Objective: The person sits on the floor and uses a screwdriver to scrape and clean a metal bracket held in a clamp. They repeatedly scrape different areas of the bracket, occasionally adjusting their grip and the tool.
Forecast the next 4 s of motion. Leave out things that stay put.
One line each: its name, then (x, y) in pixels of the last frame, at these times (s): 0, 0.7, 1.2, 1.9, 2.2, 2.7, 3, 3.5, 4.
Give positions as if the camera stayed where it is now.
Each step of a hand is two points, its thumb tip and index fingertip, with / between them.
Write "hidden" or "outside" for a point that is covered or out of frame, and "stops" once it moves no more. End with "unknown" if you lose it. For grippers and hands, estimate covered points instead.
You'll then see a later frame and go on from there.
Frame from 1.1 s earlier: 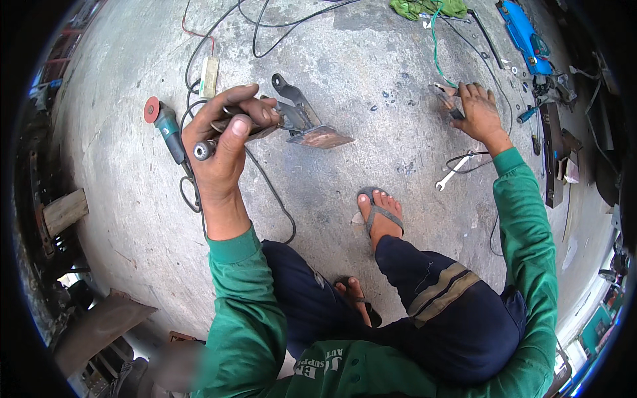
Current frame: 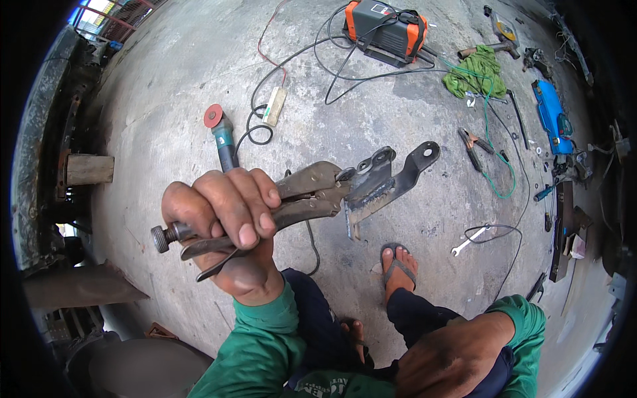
metal locking pliers: (284, 204) (222, 272) (240, 300) (252, 202) (252, 196) (258, 238) (213, 315) (326, 171) (307, 187)
welded black metal bracket: (381, 186) (367, 224) (426, 271) (337, 205) (345, 191) (393, 214) (420, 275) (391, 174) (336, 147)
left hand: (245, 309)/(202, 234) outside/(99, 349) unknown
right hand: outside outside outside outside outside outside outside outside (451, 389)/(456, 363)

